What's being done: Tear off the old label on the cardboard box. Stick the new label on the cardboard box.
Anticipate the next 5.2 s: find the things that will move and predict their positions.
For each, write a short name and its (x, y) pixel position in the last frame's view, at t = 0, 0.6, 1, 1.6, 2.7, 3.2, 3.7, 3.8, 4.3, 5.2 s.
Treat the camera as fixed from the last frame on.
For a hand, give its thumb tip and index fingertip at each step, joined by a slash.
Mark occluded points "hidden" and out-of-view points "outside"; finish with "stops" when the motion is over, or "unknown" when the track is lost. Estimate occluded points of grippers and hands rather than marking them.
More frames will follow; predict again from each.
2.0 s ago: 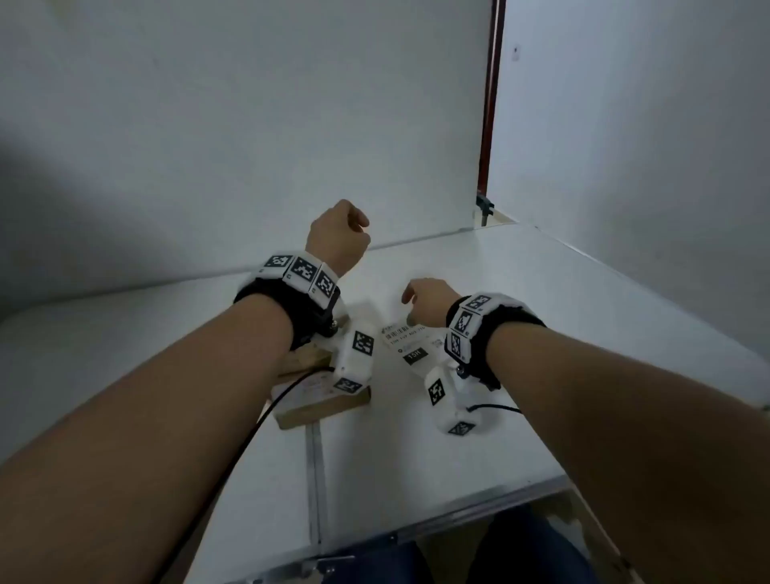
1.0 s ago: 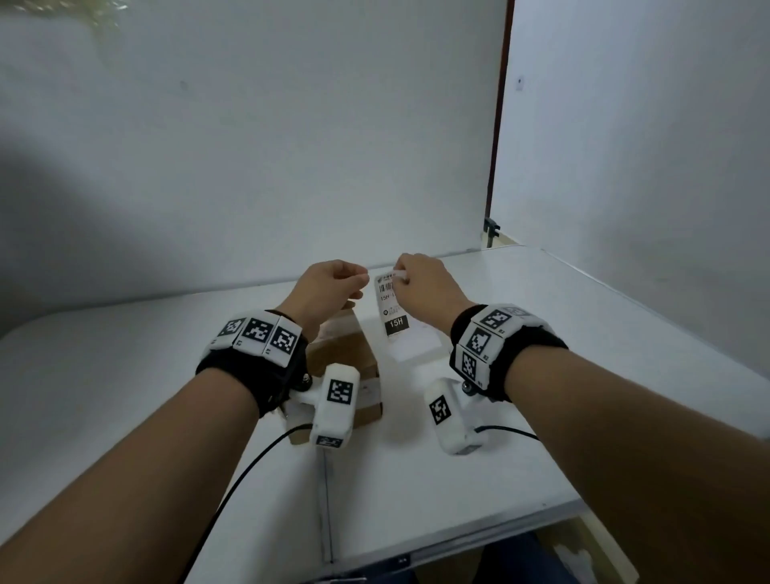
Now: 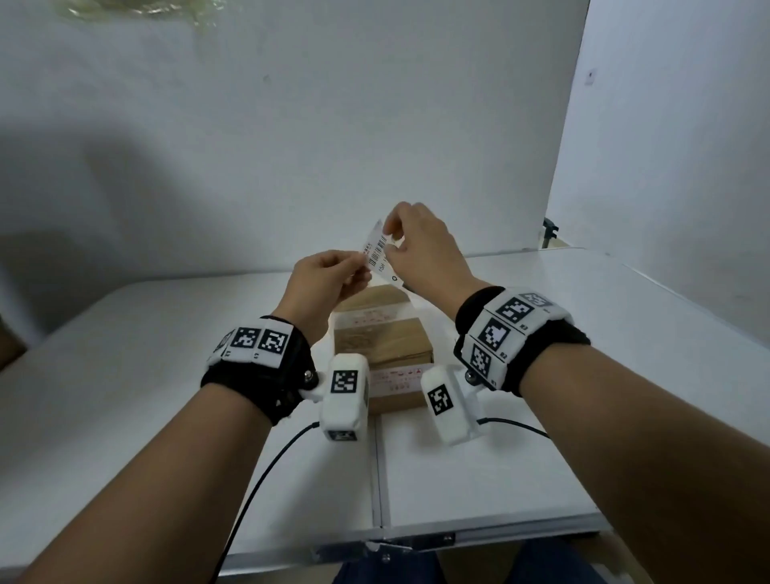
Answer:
white printed shipping label: (383, 258) (374, 285) (378, 289) (374, 297) (381, 287) (403, 311) (393, 282) (395, 284) (395, 285) (409, 258)
translucent label backing sheet: hidden hidden hidden hidden (367, 270) (375, 280) (352, 280) (348, 282) (299, 299) hidden
left hand: (363, 258)/(368, 266) (367, 279)/(377, 282) (367, 283)/(378, 287) (369, 282)/(379, 289) (372, 269)/(364, 277) (380, 268)/(374, 279) (331, 273)/(327, 281) (327, 279)/(322, 284) (264, 302)/(262, 302) (397, 282)/(394, 254)
right hand: (391, 245)/(385, 234) (379, 278)/(368, 272) (386, 280)/(371, 276) (374, 281)/(376, 280) (404, 277)/(403, 283) (386, 268)/(390, 279) (417, 278)/(417, 281) (422, 284)/(421, 279) (442, 294)/(439, 288) (433, 271)/(428, 259)

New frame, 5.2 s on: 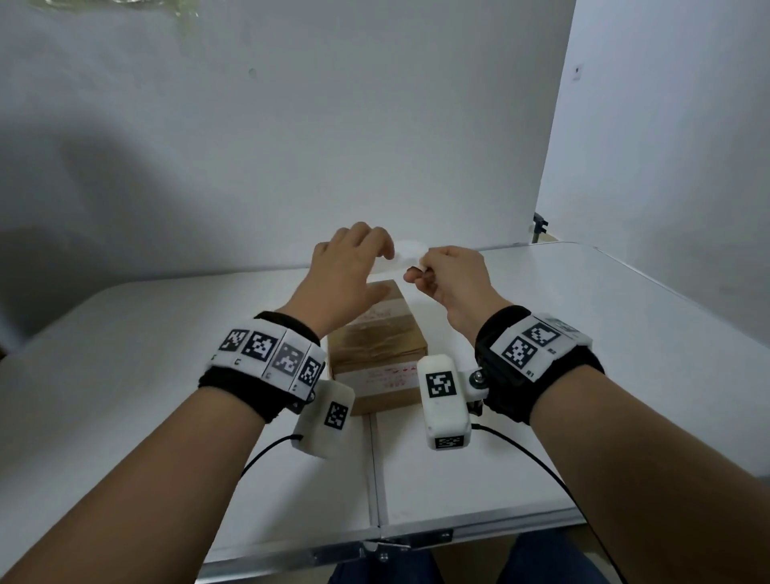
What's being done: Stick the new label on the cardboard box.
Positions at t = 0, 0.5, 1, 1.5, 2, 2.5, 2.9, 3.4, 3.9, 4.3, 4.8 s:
white printed shipping label: (402, 254) (375, 269) (371, 299) (368, 305) (370, 307) (371, 307) (370, 309) (382, 321) (381, 324) (384, 325) (381, 319)
brown cardboard box: (377, 346) (377, 346) (377, 346) (377, 346) (377, 346) (377, 346) (377, 346) (377, 346) (386, 363) stops
left hand: (390, 279)/(386, 251) (352, 272)/(358, 270) (356, 299)/(350, 299) (354, 308)/(346, 308) (355, 310)/(352, 309) (358, 311)/(354, 309) (358, 314)/(356, 313) (373, 327)/(375, 323) (373, 333)/(377, 323) (372, 334)/(377, 323) (367, 328)/(371, 321)
right hand: (426, 267)/(422, 255) (399, 268)/(383, 262) (389, 285)/(378, 280) (384, 297)/(378, 291) (386, 298)/(377, 291) (385, 303)/(379, 296) (386, 302)/(384, 296) (407, 319)/(401, 312) (399, 289)/(379, 324) (398, 285)/(379, 308) (399, 301)/(392, 292)

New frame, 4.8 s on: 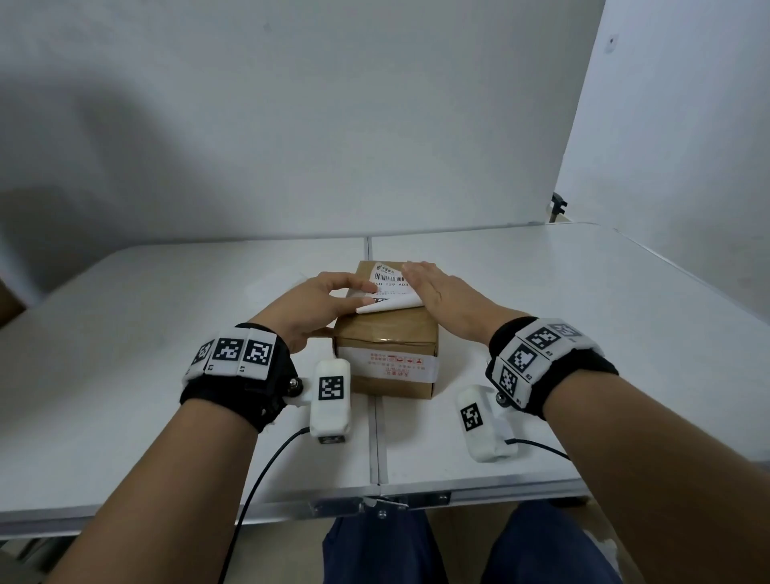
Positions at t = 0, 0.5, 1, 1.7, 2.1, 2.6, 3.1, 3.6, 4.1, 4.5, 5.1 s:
white printed shipping label: (390, 288) (388, 289) (380, 295) (393, 290) (399, 276) (399, 273) (400, 274) (402, 274) (387, 272) (397, 265) (400, 273)
brown cardboard box: (390, 329) (389, 331) (391, 330) (392, 328) (399, 314) (397, 307) stops
left hand: (375, 296)/(379, 289) (375, 299)/(371, 273) (374, 297)/(369, 276) (374, 294)/(378, 281) (392, 283)/(388, 269) (398, 329)/(378, 267) (399, 318)/(379, 265) (399, 319)/(379, 267) (400, 322)/(382, 271) (395, 319)/(387, 275) (389, 316)/(378, 267)
right hand: (408, 270)/(402, 262) (404, 249)/(390, 287) (377, 247)/(364, 277) (393, 241)/(385, 254) (415, 249)/(398, 267) (417, 278)/(418, 300) (423, 307)/(405, 290) (435, 311)/(414, 309) (391, 264)/(384, 270) (383, 292)/(378, 277) (393, 309)/(383, 307)

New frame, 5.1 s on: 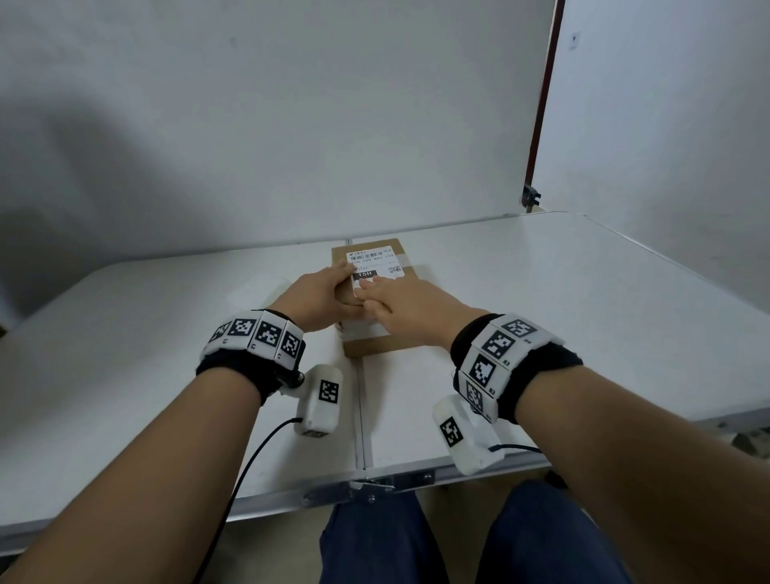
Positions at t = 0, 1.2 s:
right hand: (369, 301)/(362, 301) (417, 282)/(428, 290)

